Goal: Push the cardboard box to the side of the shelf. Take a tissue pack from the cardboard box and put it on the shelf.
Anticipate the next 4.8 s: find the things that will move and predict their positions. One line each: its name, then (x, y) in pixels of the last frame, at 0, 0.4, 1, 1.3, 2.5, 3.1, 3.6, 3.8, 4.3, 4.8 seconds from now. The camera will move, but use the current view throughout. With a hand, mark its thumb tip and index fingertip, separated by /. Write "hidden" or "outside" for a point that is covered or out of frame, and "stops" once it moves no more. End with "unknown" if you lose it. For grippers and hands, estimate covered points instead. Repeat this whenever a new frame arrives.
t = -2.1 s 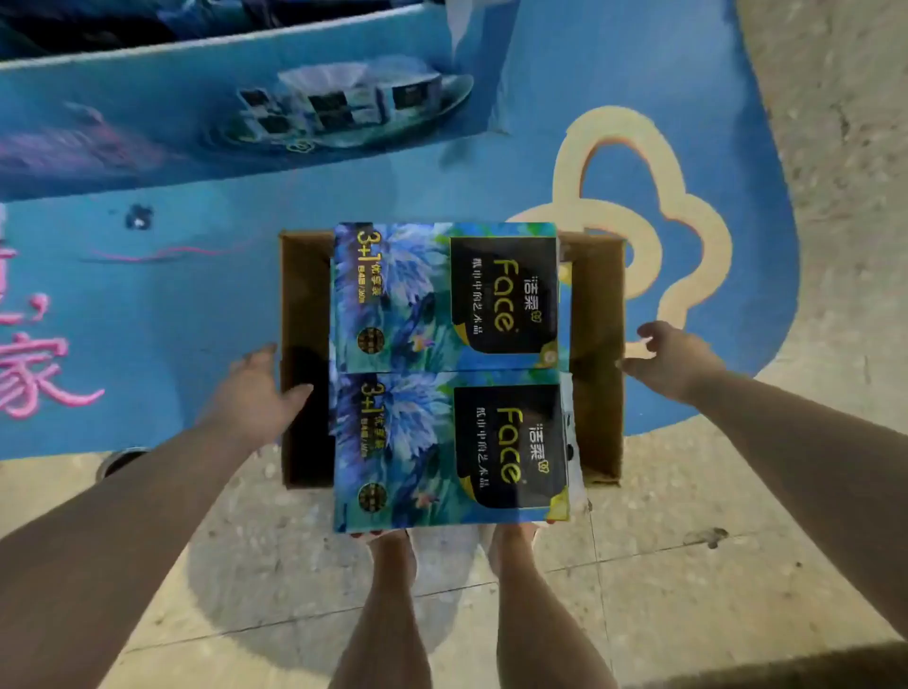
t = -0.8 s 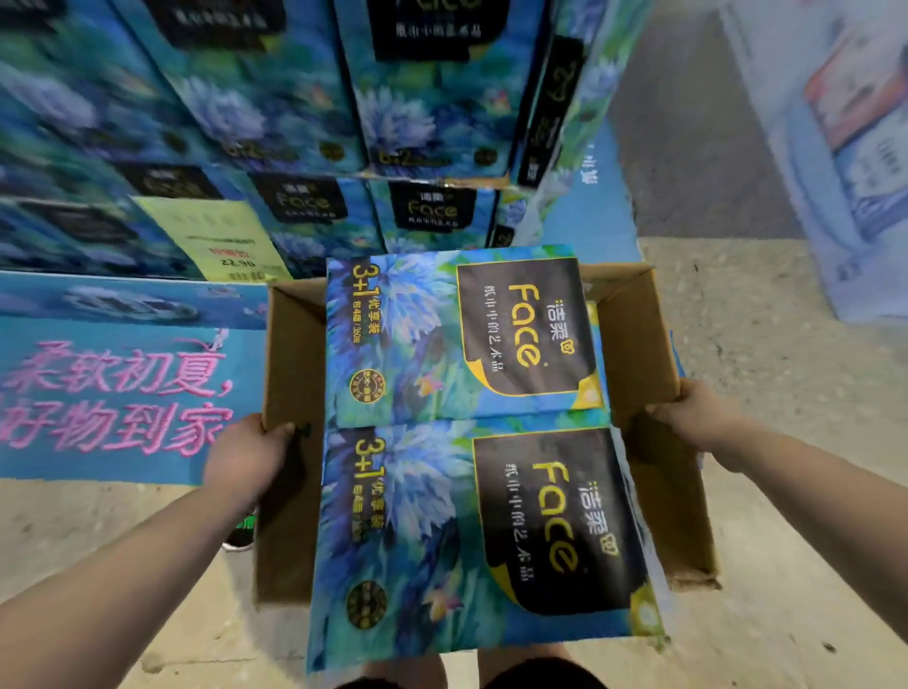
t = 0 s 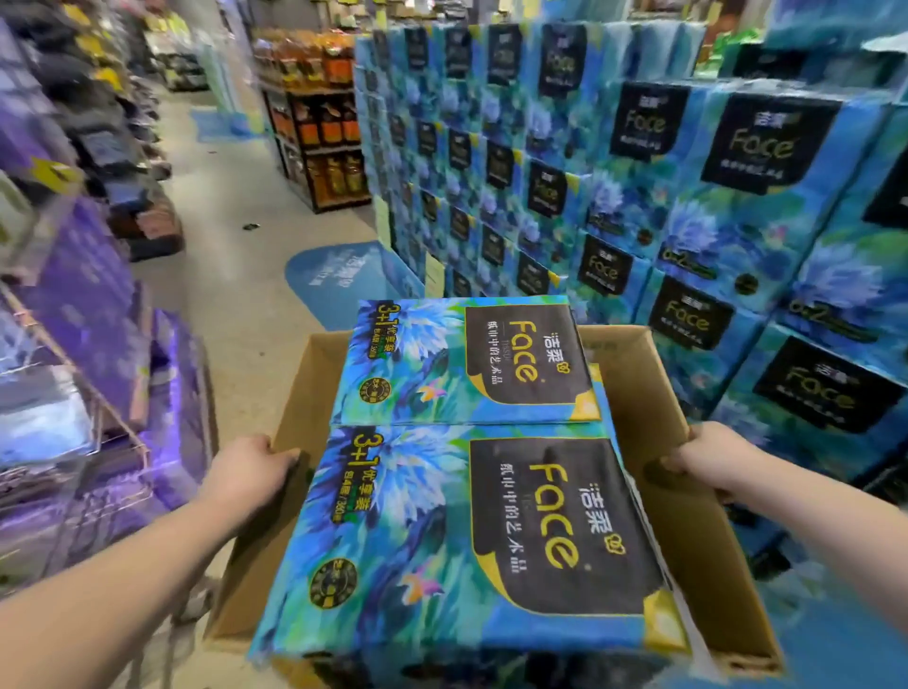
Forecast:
open brown cardboard box: (485, 490) (149, 519) outside outside outside outside outside stops
blue floral Face tissue pack: (468, 362) (75, 370) outside outside outside outside outside outside outside outside
blue floral Face tissue pack: (468, 540) (69, 566) outside outside outside outside stops
left hand: (296, 448)/(275, 470) outside outside outside outside outside outside outside outside outside
right hand: (668, 465)/(678, 467) (359, 405)/(375, 405) outside outside outside outside outside outside outside outside

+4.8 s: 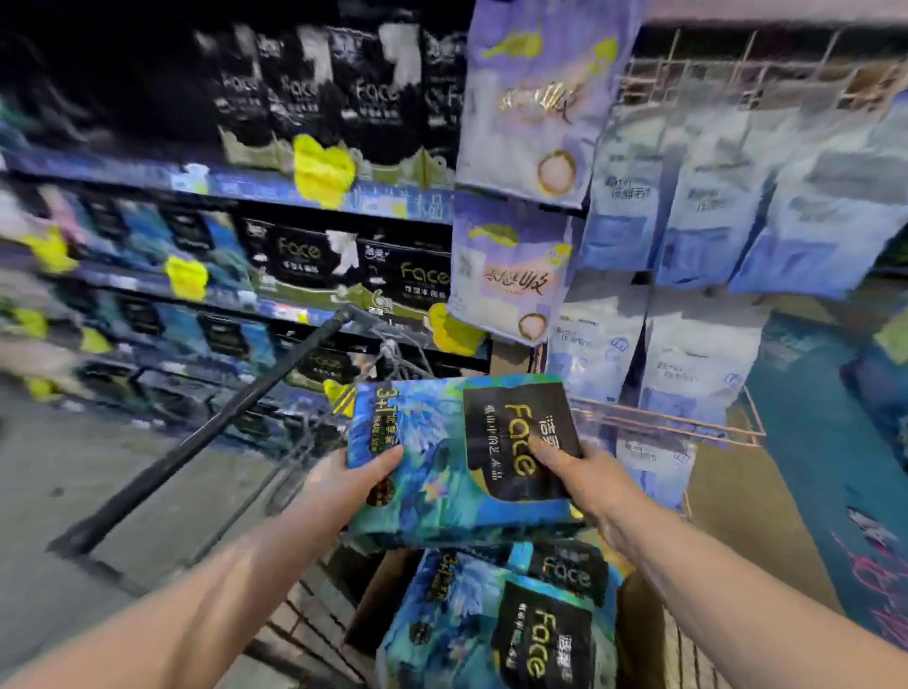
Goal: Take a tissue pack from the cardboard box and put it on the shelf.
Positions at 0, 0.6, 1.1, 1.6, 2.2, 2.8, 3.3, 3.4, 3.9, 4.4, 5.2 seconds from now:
blue floral Face tissue pack: (461, 457) outside outside outside outside (33, 87) (82, 92) (85, 99) (70, 95) (62, 80) (78, 77)
left hand: (404, 444)/(383, 461) outside outside outside outside (11, 77)/(23, 97) (71, 106)/(66, 94) (76, 115)/(65, 99) (73, 92)/(51, 30) (71, 78)/(74, 65) (99, 117)/(95, 101)
right hand: (525, 441)/(532, 448) (105, 405)/(180, 411) outside outside outside (69, 78)/(120, 103) (126, 107)/(149, 104) (131, 117)/(153, 106) (137, 121)/(164, 104) (121, 89)/(146, 68) (111, 107)/(129, 104)

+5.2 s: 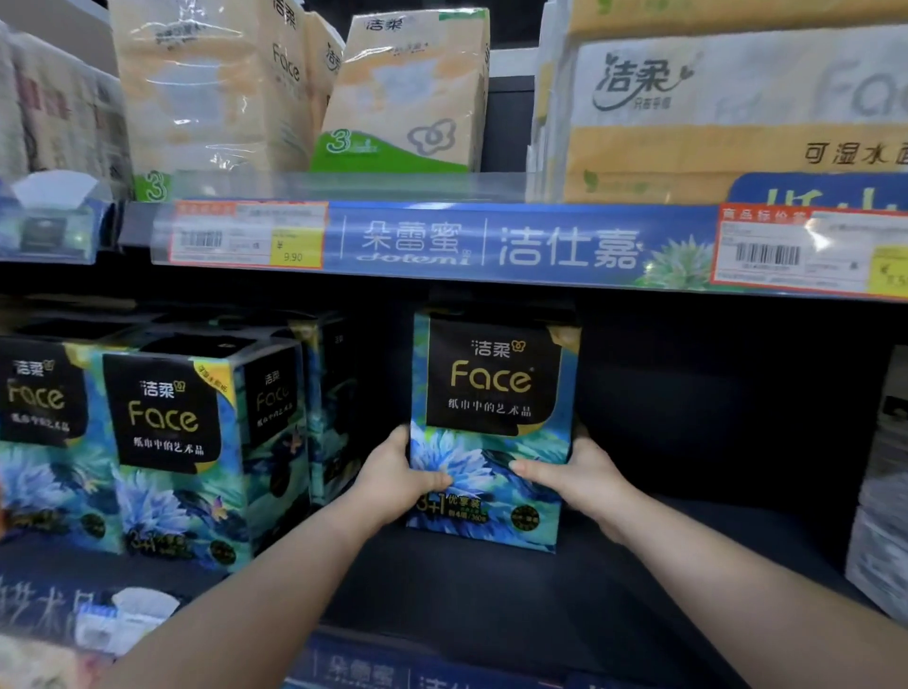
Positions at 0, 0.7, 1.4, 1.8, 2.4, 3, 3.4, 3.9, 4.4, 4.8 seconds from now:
blue floral Face tissue pack: (491, 426) (410, 410) (403, 408) stops
left hand: (450, 480)/(430, 440) (391, 540)/(373, 498) (383, 558)/(374, 522) (387, 551)/(378, 518) (635, 685)/(619, 611) unknown
right hand: (509, 470)/(526, 452) (426, 454)/(454, 429) (418, 455)/(447, 438) (432, 468)/(464, 428) outside/(704, 590) unknown

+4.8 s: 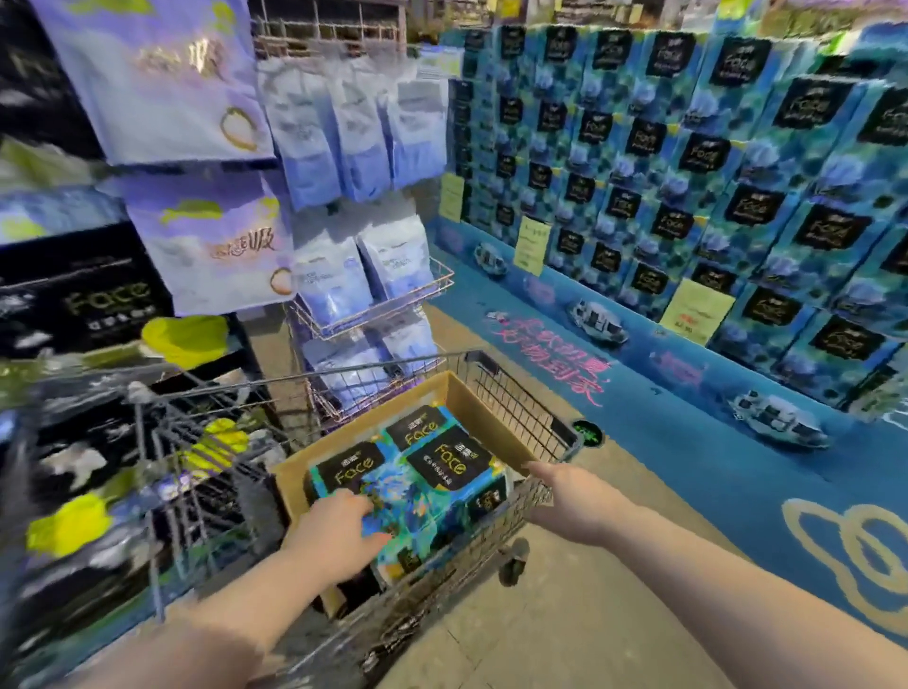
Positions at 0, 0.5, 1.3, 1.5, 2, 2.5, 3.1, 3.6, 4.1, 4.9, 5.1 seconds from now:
blue floral Face tissue pack: (430, 490) (430, 490) (424, 486) (415, 465) (362, 384) (250, 415) hidden hidden hidden hidden hidden
left hand: (393, 531)/(373, 514) (373, 502)/(346, 496) (391, 507)/(374, 543) (387, 487)/(373, 508) (333, 403)/(317, 430) (200, 498)/(161, 539) unknown
right hand: (523, 510)/(520, 460) (481, 442)/(482, 416) (451, 464)/(462, 462) (443, 440)/(452, 438) (392, 361)/(385, 356) (289, 357)/(250, 340) outside unknown

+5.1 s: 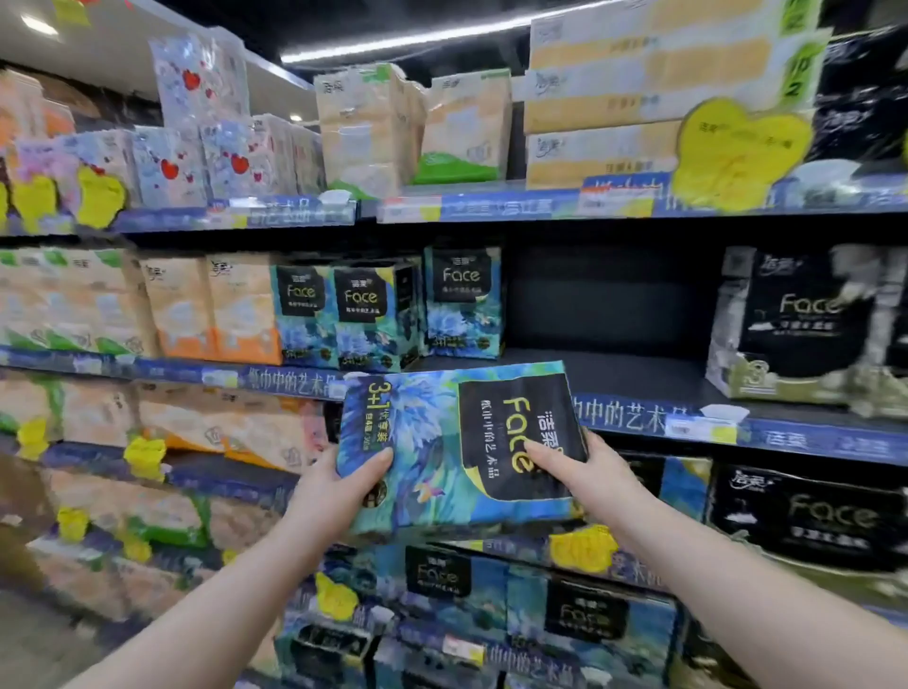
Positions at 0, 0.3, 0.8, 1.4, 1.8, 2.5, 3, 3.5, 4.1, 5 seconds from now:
blue floral Face tissue pack: (461, 448) (523, 375) (563, 313) (562, 337) (558, 335) (563, 302) (550, 306) (558, 305) (546, 306) (545, 305)
left hand: (392, 445)/(369, 440) (461, 372)/(446, 378) (523, 309)/(483, 308) (527, 307)/(494, 282) (567, 324)/(565, 285) (540, 287)/(534, 293) (521, 326)/(500, 301) (487, 376)/(476, 364) (492, 370)/(476, 366) (486, 376)/(475, 363)
right hand: (526, 440)/(542, 424) (574, 368)/(588, 361) (605, 311)/(613, 301) (601, 352)/(620, 320) (602, 356)/(619, 327) (589, 312)/(622, 298) (563, 319)/(578, 306) (567, 312)/(584, 308) (552, 333)/(579, 311) (550, 331)/(574, 326)

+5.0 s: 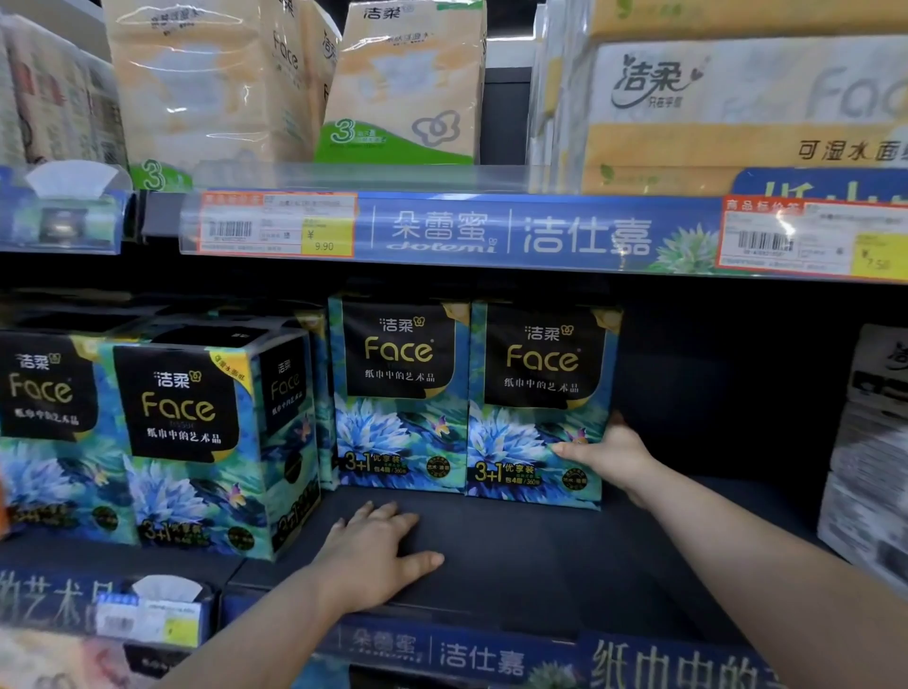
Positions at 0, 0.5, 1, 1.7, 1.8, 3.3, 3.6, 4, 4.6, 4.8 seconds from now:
blue floral Face tissue pack: (541, 402) (532, 400) (519, 403) hidden hidden hidden hidden hidden hidden hidden
left hand: (441, 552)/(417, 506) (476, 529)/(448, 495) (694, 652)/(679, 585) unknown
right hand: (548, 447)/(580, 431) (574, 479)/(603, 427) (748, 677)/(776, 625) unknown

